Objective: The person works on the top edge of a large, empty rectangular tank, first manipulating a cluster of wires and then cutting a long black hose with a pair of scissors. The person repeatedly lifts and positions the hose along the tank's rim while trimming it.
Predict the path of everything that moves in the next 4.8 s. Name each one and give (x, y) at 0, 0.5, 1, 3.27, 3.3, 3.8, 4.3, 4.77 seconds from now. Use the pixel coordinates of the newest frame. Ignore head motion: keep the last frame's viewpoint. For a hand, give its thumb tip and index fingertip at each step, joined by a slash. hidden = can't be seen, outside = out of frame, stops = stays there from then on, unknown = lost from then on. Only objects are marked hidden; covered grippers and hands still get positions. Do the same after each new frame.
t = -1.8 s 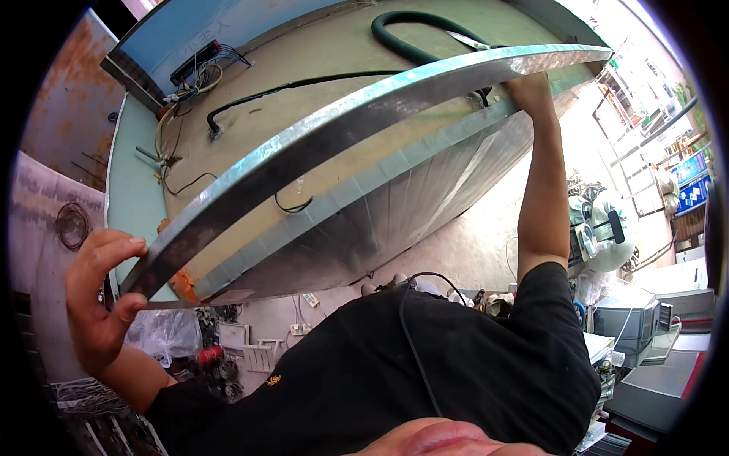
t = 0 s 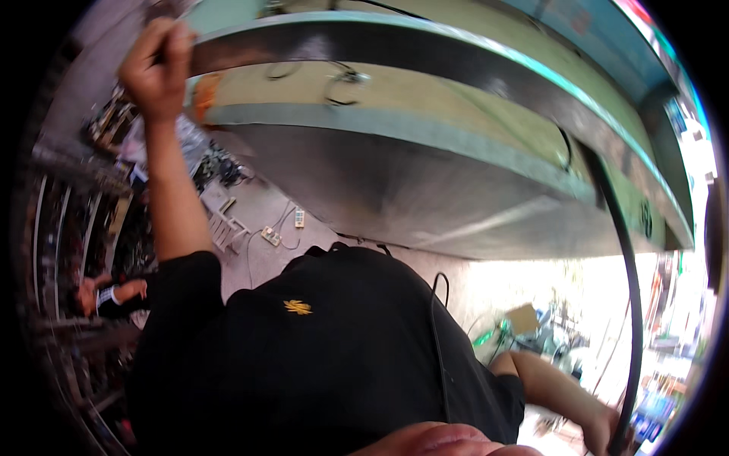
long black foam hose: (630, 268) (352, 194) (194, 168) (470, 4) (462, 1) (470, 22) (480, 42) (441, 25)
left hand: (177, 28)/(185, 31) (199, 95)/(189, 83) (124, 185)/(128, 180) outside outside (444, 15)/(448, 5) (441, 30)/(462, 21) (332, 5)/outside
right hand: (627, 449)/(639, 438) (292, 198)/(309, 186) (272, 203)/(281, 191) (596, 73)/(588, 65) (589, 71)/(579, 62) (661, 124)/(648, 104) (562, 142)/(571, 140) (574, 161)/(579, 150)

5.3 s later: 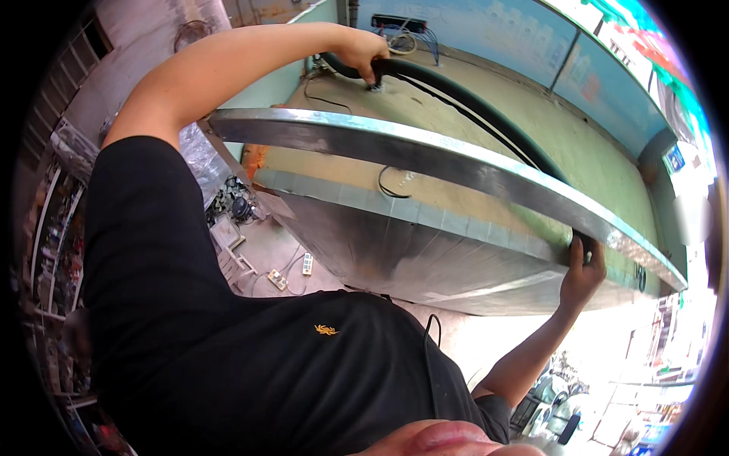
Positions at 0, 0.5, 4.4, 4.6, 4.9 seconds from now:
long black foam hose: (461, 97) (474, 102) hidden (287, 216) (490, 233)

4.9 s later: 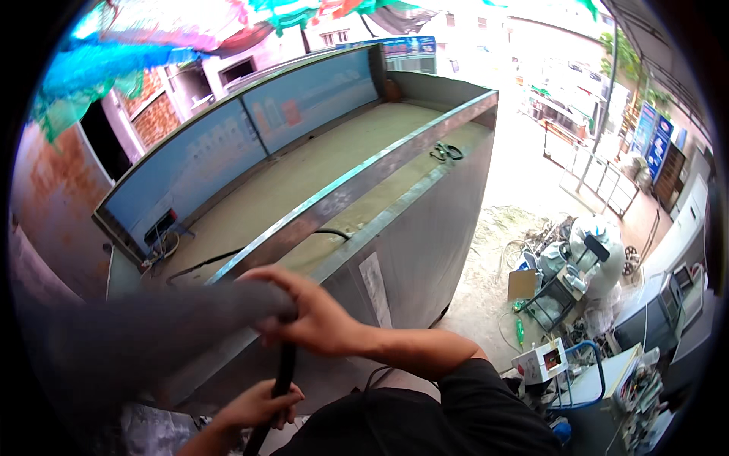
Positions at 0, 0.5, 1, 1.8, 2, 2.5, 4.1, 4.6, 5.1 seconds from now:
long black foam hose: (279, 308) (322, 356) (287, 367) (276, 401) (255, 412) (237, 432) (264, 421) (276, 412) (273, 417)
black-handled scissors: (443, 150) (443, 150) (443, 150) (458, 147) (456, 150) (431, 244) (257, 396) (262, 398) (270, 396)
left hand: (298, 398)/(301, 400) (305, 405)/(295, 391) (300, 370)/(290, 356) (247, 392)/(239, 381) (230, 409)/(220, 399) (190, 416)/(179, 407) (263, 434)/(246, 420) unknown
right hand: (255, 331)/(242, 278) (351, 284)/(351, 289) (299, 381)/(287, 363) (456, 148)/(460, 125) (458, 148)/(460, 131) (440, 258)/(429, 253) (286, 412)/(280, 394) (296, 412)/(293, 394) (302, 404)/(296, 385)

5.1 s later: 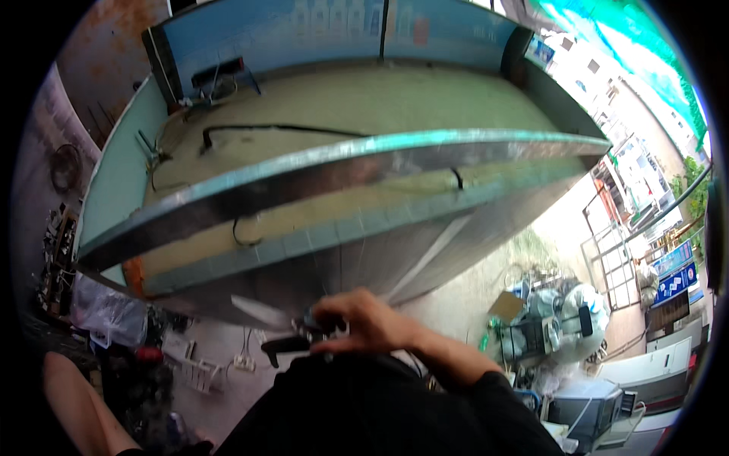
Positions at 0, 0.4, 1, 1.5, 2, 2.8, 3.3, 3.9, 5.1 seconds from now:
long black foam hose: (277, 347) (282, 337) (247, 338) (162, 340) (126, 356) (136, 348) (137, 346) (158, 343) (151, 340)
black-handled scissors: (290, 323) (313, 310) (303, 300) (238, 331) (217, 379) (219, 364) (227, 365) (231, 366) (226, 361)
left hand: (66, 317)/(44, 257) (56, 321)/(36, 243) outside/(219, 408) (174, 339)/(181, 330) (127, 349)/(139, 341) (147, 349)/(161, 338) (155, 357)/(174, 345) (187, 362)/(206, 351) (160, 353)/(183, 343)
right hand: (321, 344)/(321, 317) (326, 344)/(332, 317) (297, 329)/(300, 302) (257, 371)/(247, 346) (244, 390)/(249, 395) (235, 367)/(247, 385) (234, 368)/(247, 382) (233, 363)/(247, 382) (229, 361)/(246, 376)

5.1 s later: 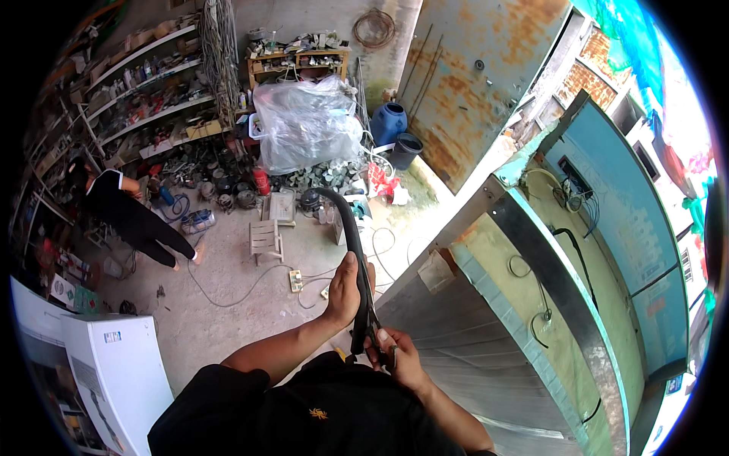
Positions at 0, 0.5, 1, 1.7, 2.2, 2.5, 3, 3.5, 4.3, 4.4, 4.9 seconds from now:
long black foam hose: (353, 237) (364, 253) (359, 246) (361, 249) (363, 253) (361, 253) (376, 268) (399, 253) (388, 272) (385, 277) (311, 221)
black-handled scissors: (374, 325) (377, 322) (374, 322) (375, 308) (378, 294) (377, 311) (386, 321) (404, 324) (401, 309) (400, 314) (410, 365)
left hand: (348, 254)/(367, 274) (359, 282)/(372, 286) (343, 244)/(368, 266) (358, 278)/(371, 288) (363, 304)/(368, 301) (348, 263)/(367, 270) (373, 276)/(379, 290) (376, 241)/(405, 265) (390, 306)/(386, 308) (387, 308)/(386, 305) (332, 218)/(342, 211)
right hand: (380, 331)/(364, 346) (385, 323)/(364, 341) (377, 327)/(360, 341) (381, 314)/(363, 332) (395, 305)/(368, 327) (385, 315)/(368, 332) (391, 327)/(369, 342) (411, 334)/(390, 346) (407, 321)/(385, 341) (410, 318)/(387, 339) (407, 382)/(412, 375)

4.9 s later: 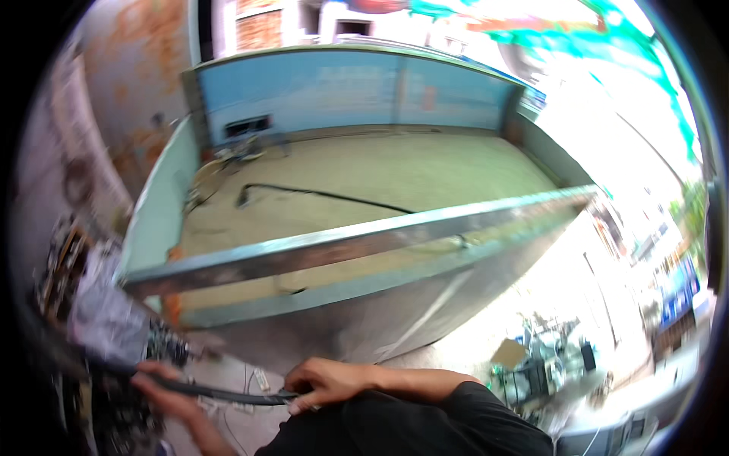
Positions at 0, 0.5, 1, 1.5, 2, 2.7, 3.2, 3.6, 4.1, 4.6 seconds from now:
long black foam hose: (160, 384) (68, 348) (260, 93) (262, 125) (265, 130) (316, 153) (370, 169) (359, 189) (395, 201) (414, 195)
black-handled scissors: (285, 396) (500, 220) (503, 203) stops
left hand: (162, 368)/(163, 356) (37, 288)/(36, 254) (241, 107)/(266, 73) (254, 138)/(261, 116) (261, 144)/(270, 121) (340, 162)/(345, 148) (351, 175)/(357, 164) (252, 185)/(257, 175) (267, 165)/(275, 157) (279, 154)/(285, 148)
right hand: (295, 408)/(299, 396) (512, 236)/(522, 240) (659, 270)/(660, 181) (547, 278)/(515, 198) (532, 287)/(506, 203) (481, 333)/(459, 293) (414, 178)/(415, 173) (466, 211)/(463, 203) (553, 227)/(541, 237) (482, 237)/(481, 225)

